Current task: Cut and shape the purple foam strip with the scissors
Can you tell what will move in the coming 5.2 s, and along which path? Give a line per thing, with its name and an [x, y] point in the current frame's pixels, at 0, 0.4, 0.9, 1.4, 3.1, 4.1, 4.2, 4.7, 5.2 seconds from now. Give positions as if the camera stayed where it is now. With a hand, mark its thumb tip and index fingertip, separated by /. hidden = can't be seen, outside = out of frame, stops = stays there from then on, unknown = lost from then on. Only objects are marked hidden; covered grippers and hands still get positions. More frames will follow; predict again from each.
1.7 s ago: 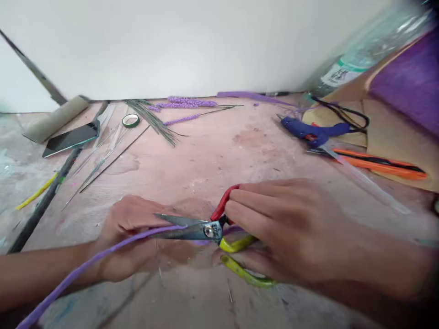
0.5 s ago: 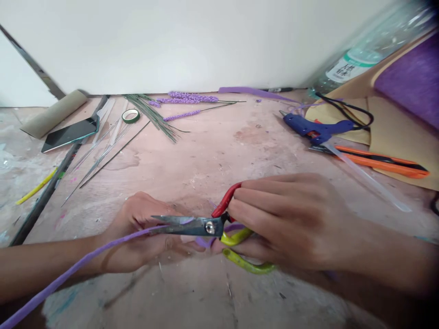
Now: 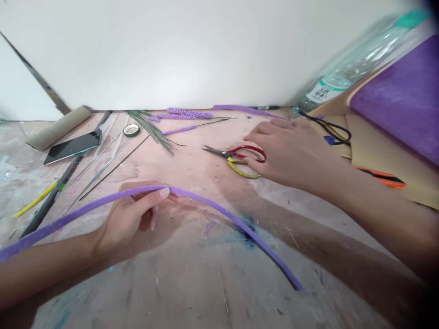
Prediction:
scissors with red and yellow handles: [228, 186] [236, 156] [236, 156] [236, 156] [210, 220] [205, 228] stops
long purple foam strip: [163, 188] [182, 209] [193, 198] [196, 191] [167, 216] [166, 225] [167, 223] stops
left hand: [168, 188]/[177, 201] [188, 211]/[198, 221] [174, 196]/[186, 218] [164, 190]/[180, 207] [172, 218]/[184, 225] [168, 225]/[186, 232] [173, 228]/[181, 241] [174, 219]/[172, 232] [175, 226]/[172, 235]

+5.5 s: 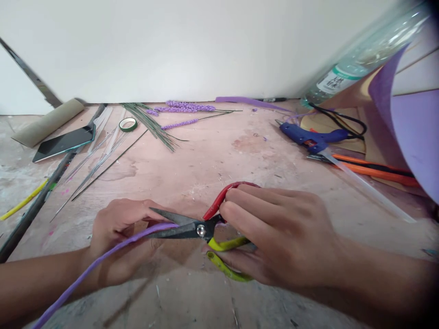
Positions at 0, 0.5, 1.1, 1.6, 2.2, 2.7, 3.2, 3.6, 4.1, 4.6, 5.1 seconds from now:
scissors with red and yellow handles: [210, 230] [209, 228] [209, 227] [207, 219] [231, 144] [233, 142] [234, 144] [236, 150] [234, 147] [234, 148] [238, 156]
long purple foam strip: [170, 226] [167, 222] [167, 222] [164, 218] [186, 213] [186, 210] [191, 207] [187, 193] [185, 185] [184, 186] [185, 189]
left hand: [177, 230]/[173, 244] [174, 224]/[159, 250] [172, 226]/[175, 234] [175, 219]/[175, 228] [173, 208]/[179, 226] [172, 199]/[177, 224] [173, 202]/[173, 215] [169, 189]/[168, 205] [164, 180]/[167, 193] [158, 177]/[174, 194] [157, 177]/[152, 209]
right hand: [214, 230]/[224, 223] [215, 226]/[227, 225] [213, 224]/[225, 223] [210, 221]/[223, 217] [229, 151]/[238, 149] [228, 148]/[237, 146] [230, 149]/[238, 148] [230, 155]/[240, 154] [232, 153]/[237, 152] [230, 153]/[235, 150] [224, 162]/[231, 160]

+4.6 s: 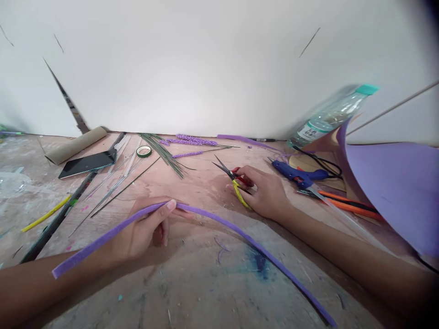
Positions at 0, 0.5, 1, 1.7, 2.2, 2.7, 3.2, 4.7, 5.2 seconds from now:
scissors with red and yellow handles: [235, 180] [239, 188] [218, 206] [219, 216] [212, 228] [211, 231] [210, 236] [214, 242] [215, 245]
long purple foam strip: [195, 210] [195, 213] [201, 219] [205, 227] [220, 230] [223, 234] [224, 238] hidden hidden
left hand: [174, 201]/[185, 217] [173, 201]/[165, 230] [186, 219]/[191, 241] [184, 225]/[199, 225] [172, 230]/[176, 254] [177, 238]/[199, 243] [175, 241]/[194, 244] unknown
right hand: [232, 184]/[236, 181] [227, 191]/[233, 190] [203, 224]/[214, 215] [209, 232]/[219, 226] [208, 236]/[215, 225] [211, 230]/[218, 225] [209, 236]/[221, 230] [204, 255]/[222, 239] [206, 243]/[231, 245]

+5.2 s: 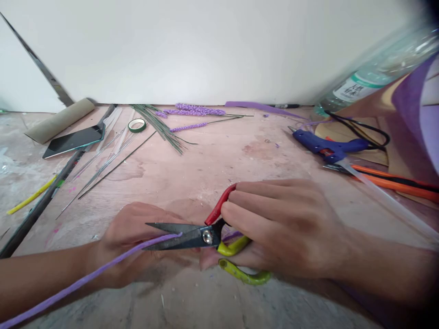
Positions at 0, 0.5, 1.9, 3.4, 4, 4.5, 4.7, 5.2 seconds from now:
scissors with red and yellow handles: [216, 237] [214, 235] [248, 141] stops
long purple foam strip: hidden [231, 238] [193, 257] outside [86, 320] [174, 291] [199, 289] [246, 281]
right hand: [206, 231]/[238, 232] [205, 228]/[233, 231] [188, 273]/[212, 309] [183, 242]/[163, 197] [204, 218]/[185, 181] [182, 242]/[169, 209] [185, 214]/[188, 220] [193, 207]/[209, 232]

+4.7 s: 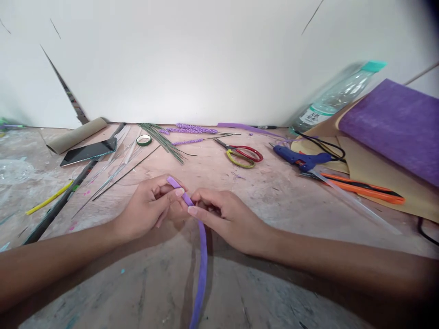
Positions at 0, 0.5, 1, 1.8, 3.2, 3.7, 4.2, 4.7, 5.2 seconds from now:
long purple foam strip: [204, 270] [241, 259] [243, 275] [239, 273] [179, 197] [184, 211] [177, 194] [160, 176] [149, 162]
left hand: [189, 187]/[184, 196] [176, 184]/[177, 212] [193, 227]/[182, 237] [189, 218]/[176, 230] [174, 185]/[171, 210] [197, 219]/[183, 240] [191, 205]/[182, 224] [175, 184]/[171, 203] [181, 189]/[171, 212]
right hand: [189, 209]/[192, 216] [196, 203]/[210, 224] [192, 230]/[195, 239] [190, 228]/[196, 238] [191, 227]/[210, 239] [193, 230]/[207, 242] [194, 228]/[210, 240] [191, 226]/[207, 241] [193, 232]/[203, 242]

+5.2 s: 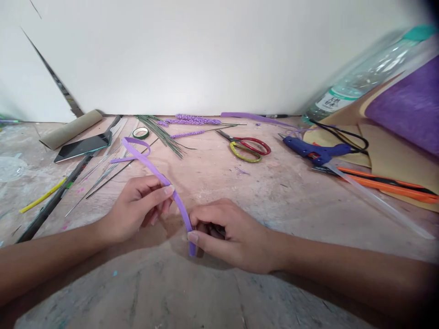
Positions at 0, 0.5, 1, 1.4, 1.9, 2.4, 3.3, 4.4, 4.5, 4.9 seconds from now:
long purple foam strip: [141, 157] [145, 175] [215, 183] [204, 184] [201, 188] [211, 182] [182, 214] [115, 209] [115, 209] [186, 182]
left hand: [176, 187]/[166, 211] [148, 153]/[158, 157] [141, 162]/[148, 171] [121, 186]/[124, 189] [105, 197]/[117, 195] [197, 202]/[204, 178] [286, 279]/[292, 281] [183, 196]/[185, 201] [189, 197]/[183, 203] [182, 185]/[174, 199]
right hand: [189, 234]/[199, 244] [230, 241]/[243, 242] unknown

